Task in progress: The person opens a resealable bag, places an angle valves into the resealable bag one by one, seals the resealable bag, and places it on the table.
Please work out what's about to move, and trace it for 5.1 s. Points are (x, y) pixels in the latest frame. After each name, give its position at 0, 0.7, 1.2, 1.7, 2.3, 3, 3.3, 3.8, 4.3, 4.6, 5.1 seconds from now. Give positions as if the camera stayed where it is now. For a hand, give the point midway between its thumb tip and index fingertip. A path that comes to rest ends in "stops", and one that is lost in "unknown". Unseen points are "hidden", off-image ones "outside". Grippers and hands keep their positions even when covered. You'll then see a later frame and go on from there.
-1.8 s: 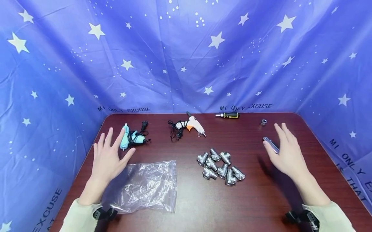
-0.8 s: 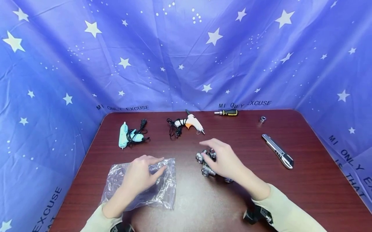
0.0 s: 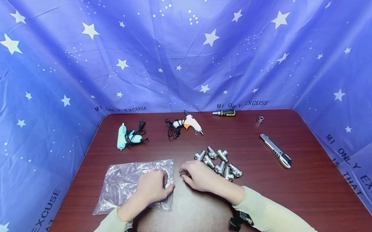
clear resealable plastic bag: (137, 186) (141, 181) (144, 178) (145, 172) (149, 158) (154, 169) (155, 176) (152, 174) (150, 174) (155, 174) (157, 173)
left hand: (170, 187) (170, 183) (171, 180) (168, 177) (155, 164) (164, 169) (163, 170) (167, 169) (172, 170) stops
right hand: (183, 176) (175, 178) (176, 176) (180, 174) (186, 171) (184, 163) (188, 161) (178, 167) (173, 176) (172, 178) (172, 175)

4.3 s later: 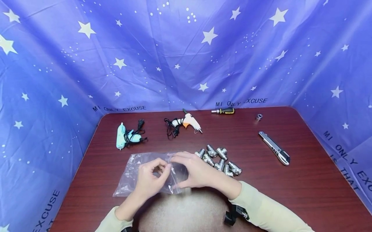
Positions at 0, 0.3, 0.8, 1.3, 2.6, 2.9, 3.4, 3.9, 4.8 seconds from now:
chrome angle valve: (200, 153) (200, 153) (200, 153) (200, 153) (185, 154) (179, 158) (173, 162) (167, 166) (158, 173)
right hand: (172, 175) (172, 177) (172, 174) (189, 154) (187, 156) (180, 161) (175, 164) (172, 164) (176, 163)

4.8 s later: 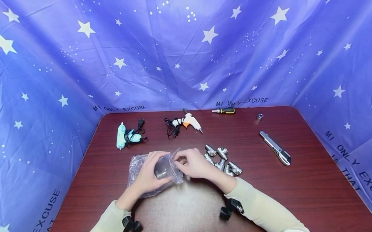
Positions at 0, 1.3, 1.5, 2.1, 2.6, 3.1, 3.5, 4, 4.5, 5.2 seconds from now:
chrome angle valve: (210, 151) (205, 143) (194, 151) (175, 162) (171, 166) (164, 170) (162, 173) hidden hidden hidden
chrome angle valve: (209, 159) (209, 159) (209, 159) (209, 159) (209, 159) (209, 159) (209, 159) (209, 159) (206, 159) (203, 152)
right hand: (176, 163) (203, 146) (194, 153) (175, 165) (175, 165) (172, 169) (188, 156) (203, 160) (204, 160) (201, 153)

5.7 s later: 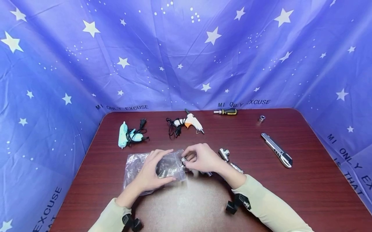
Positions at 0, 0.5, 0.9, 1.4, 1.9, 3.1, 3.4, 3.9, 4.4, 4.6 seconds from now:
chrome angle valve: (187, 160) (176, 163) (172, 169) hidden hidden hidden hidden hidden hidden hidden
chrome angle valve: (206, 170) (206, 170) (206, 170) (206, 170) (206, 170) (196, 157) (188, 160) (177, 165) (173, 167) (171, 169)
right hand: (185, 161) (180, 161) (179, 158) (184, 159) (202, 166) (195, 159) (187, 161) (182, 164) (180, 166) (187, 161)

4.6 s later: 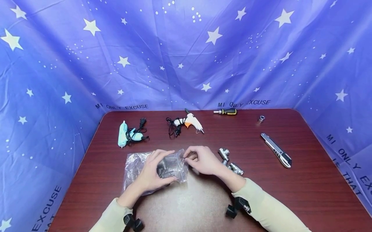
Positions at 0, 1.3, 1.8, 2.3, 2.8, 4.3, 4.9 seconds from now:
chrome angle valve: (224, 153) (224, 152) (223, 150) (212, 148) (199, 152) (174, 164) (172, 165)
right hand: (187, 160) (226, 152) (226, 152) (214, 150) (200, 155) (177, 164) (198, 154)

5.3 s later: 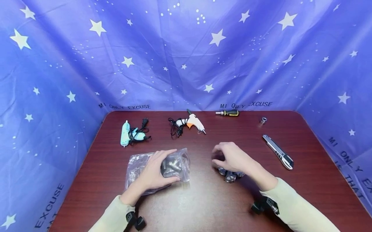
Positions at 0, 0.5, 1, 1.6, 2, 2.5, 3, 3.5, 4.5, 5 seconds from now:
chrome angle valve: (223, 169) (222, 167) (219, 161) (196, 158) (186, 161) (177, 164) (174, 166) stops
right hand: (215, 159) (224, 168) (219, 163) (196, 161) (186, 166) (183, 170) (184, 170) (191, 162) (232, 158) (238, 171)

